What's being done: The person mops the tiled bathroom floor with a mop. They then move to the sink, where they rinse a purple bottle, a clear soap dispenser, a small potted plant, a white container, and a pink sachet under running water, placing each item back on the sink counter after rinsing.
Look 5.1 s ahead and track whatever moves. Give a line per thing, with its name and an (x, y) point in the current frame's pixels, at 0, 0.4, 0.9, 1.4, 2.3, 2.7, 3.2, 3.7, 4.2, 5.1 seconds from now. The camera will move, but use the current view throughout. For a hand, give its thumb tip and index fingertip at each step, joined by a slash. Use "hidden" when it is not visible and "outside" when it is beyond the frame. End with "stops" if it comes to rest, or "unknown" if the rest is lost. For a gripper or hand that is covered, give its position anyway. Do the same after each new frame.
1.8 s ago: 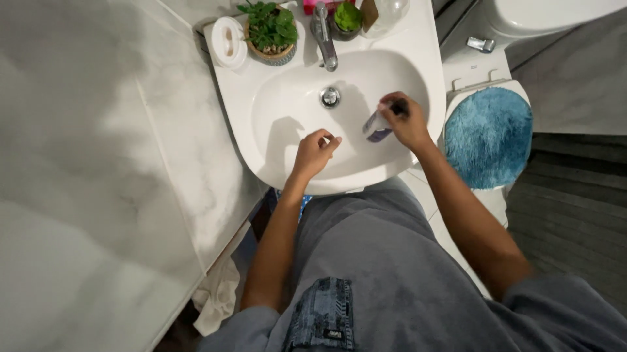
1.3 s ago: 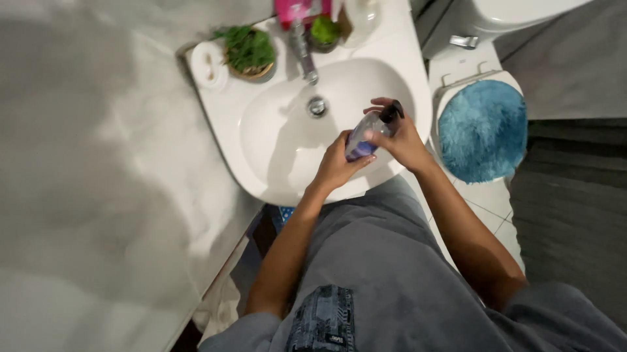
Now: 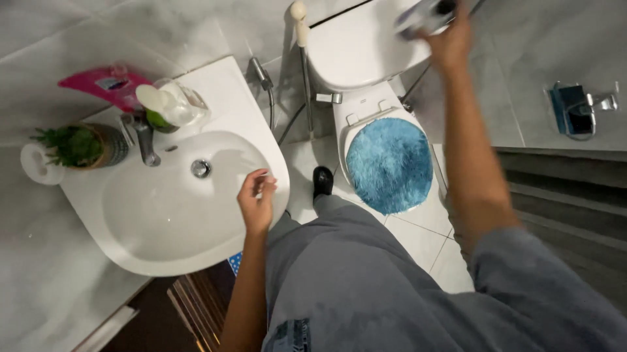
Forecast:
purple bottle with black pump: (423, 19) (441, 5) (437, 7) outside stops
clear soap dispenser: (176, 106) (176, 106) (176, 106) (176, 106) (183, 101) (229, 137) (189, 188) (189, 183) (187, 175) (202, 183)
chrome faucet handle: (131, 127) (131, 127) (131, 127) (131, 127) (131, 127) (112, 132) (89, 144) (79, 141) (83, 143) (65, 150)
left hand: (270, 181)/(268, 172) (257, 187)/(253, 180) (260, 184)/(257, 178) (258, 179)/(255, 172) (124, 223)/(126, 215) (96, 170)/(85, 157) (167, 226)/(140, 196) (164, 221)/(135, 196) (161, 212)/(131, 184) (171, 204)/(167, 177)
right hand: (412, 32)/(442, 2) (444, 4)/outside (440, 14)/outside (346, 117)/(379, 82) (131, 139)/(127, 108) (188, 166)/(198, 152) (144, 197)/(161, 186) (91, 146)/(92, 139) (100, 146)/(97, 139) (157, 176)/(164, 156)

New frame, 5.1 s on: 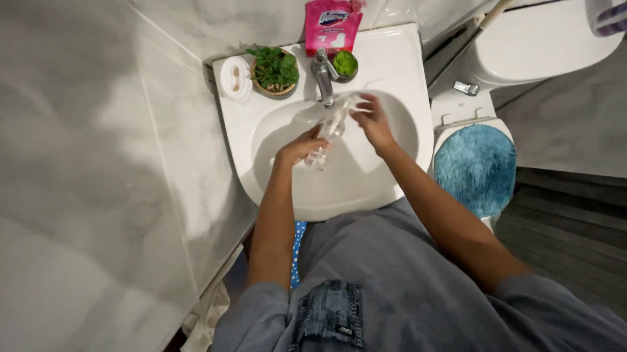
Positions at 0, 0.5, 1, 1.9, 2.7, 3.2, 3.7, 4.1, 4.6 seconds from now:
clear soap dispenser: (327, 137) (320, 147) (324, 142) (322, 138) (336, 130) (316, 122) (311, 125) (314, 131) (335, 125)
left hand: (331, 146)/(322, 120) (324, 137)/(310, 125) (332, 117)/(326, 113) (324, 107)/(323, 103) (328, 117)/(307, 104) (311, 124)/(297, 121) (309, 126)/(294, 119) (319, 138)/(293, 128) (331, 154)/(306, 129)
right hand: (352, 113)/(360, 96) (317, 113)/(320, 102) (318, 106)/(326, 111) (332, 103)/(330, 98) (324, 108)/(323, 100) (334, 97)/(332, 105) (324, 108)/(320, 101) (327, 104)/(331, 111) (334, 99)/(325, 105)

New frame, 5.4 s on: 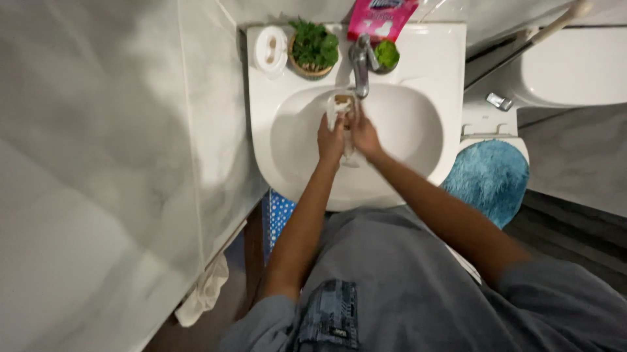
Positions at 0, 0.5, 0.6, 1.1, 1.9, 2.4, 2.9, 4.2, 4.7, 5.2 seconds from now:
clear soap dispenser: (342, 110) (347, 129) (354, 126) (349, 137) (349, 119) (348, 123) (350, 126) (354, 132) (346, 127) (363, 146)
left hand: (340, 118)/(326, 118) (332, 124)/(352, 127) (345, 125)/(357, 126) (350, 128)/(361, 135) (330, 104)/(359, 121) (345, 121)/(349, 124) (340, 121)/(345, 127) (344, 110)/(346, 108) (354, 127)/(348, 117) (361, 159)/(360, 138)
right hand: (350, 115)/(360, 102) (349, 98)/(340, 97) (352, 97)/(346, 101) (353, 114)/(368, 97) (363, 100)/(367, 93) (370, 96)/(368, 107) (369, 99)/(369, 103) (378, 93)/(390, 61) (361, 75)/(365, 52) (371, 156)/(365, 120)

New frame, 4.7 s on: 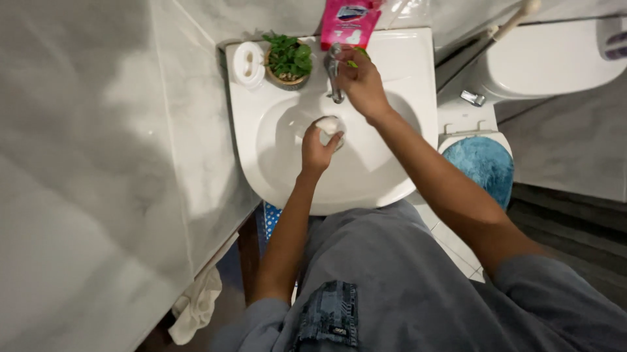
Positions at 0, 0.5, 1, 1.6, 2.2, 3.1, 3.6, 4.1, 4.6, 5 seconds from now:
clear soap dispenser: (330, 132) (348, 148) (353, 157) (357, 158) (349, 159) (344, 154) (383, 148) (525, 129) (591, 45) (581, 34)
left hand: (338, 132)/(331, 122) (349, 162)/(346, 142) (349, 183)/(335, 143) (347, 186)/(330, 152) (362, 184)/(350, 154) (352, 160)/(334, 152) (417, 166)/(403, 142) (544, 155)/(535, 128) (509, 142)/(499, 124) (500, 142)/(490, 126)
right hand: (338, 80)/(339, 59) (358, 158)/(348, 123) (355, 176)/(363, 150) (358, 174)/(371, 149) (358, 174)/(361, 155) (376, 126)/(376, 138) (412, 165)/(444, 133) (600, 129)/outside outside outside

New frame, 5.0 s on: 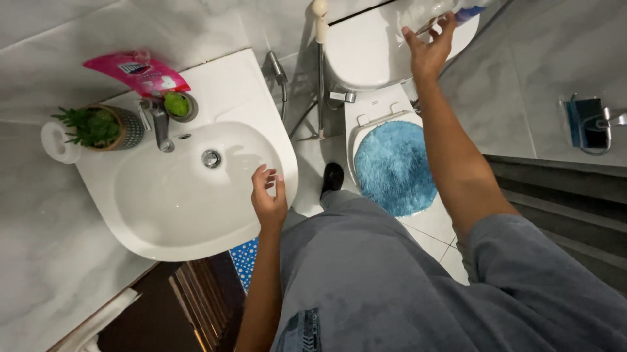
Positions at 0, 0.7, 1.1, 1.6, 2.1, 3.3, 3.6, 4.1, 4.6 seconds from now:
leafy plant in patterned pot: (106, 128) (106, 128) (106, 128) (106, 128) (106, 128) (141, 177) (175, 179) (180, 179) (168, 170)
chrome faucet handle: (148, 113) (148, 113) (148, 113) (148, 113) (148, 113) (148, 113) (148, 113) (148, 113) (124, 113)
left hand: (279, 176)/(266, 164) (281, 180)/(267, 168) (279, 182)/(265, 171) (222, 182)/(219, 180) (98, 166)/(63, 170) (110, 203)/(66, 200) (144, 213)/(108, 195) (140, 199)/(120, 185) (122, 183)/(116, 176)
right hand: (405, 29)/(448, 9) (399, 24)/(446, 4) (398, 27)/(453, 3) (273, 136)/(283, 103) (145, 180)/(127, 147) (117, 171)/(128, 166) (134, 173)/(129, 174) (140, 177)/(148, 172) (88, 141)/(98, 133)

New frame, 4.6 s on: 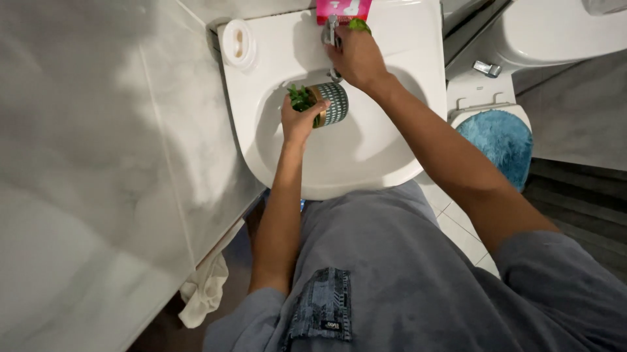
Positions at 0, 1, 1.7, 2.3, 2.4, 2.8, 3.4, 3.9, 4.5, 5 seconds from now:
leafy plant in patterned pot: (321, 104) (319, 96) (309, 99) (319, 102) stops
left hand: (328, 101)/(312, 93) (324, 90)/(307, 83) (319, 93)/(295, 92) (331, 104)/(304, 92) (333, 105)/(304, 93) (334, 105)/(296, 89) stops
right hand: (327, 46)/(336, 40) (338, 43)/(337, 32) (328, 78)/(326, 88) (318, 76)/(315, 80) (321, 77)/(324, 74) (333, 78)/(327, 88) (330, 75)/(337, 82) (332, 72)/(319, 77) (329, 81)/(328, 87) (331, 76)/(323, 85)

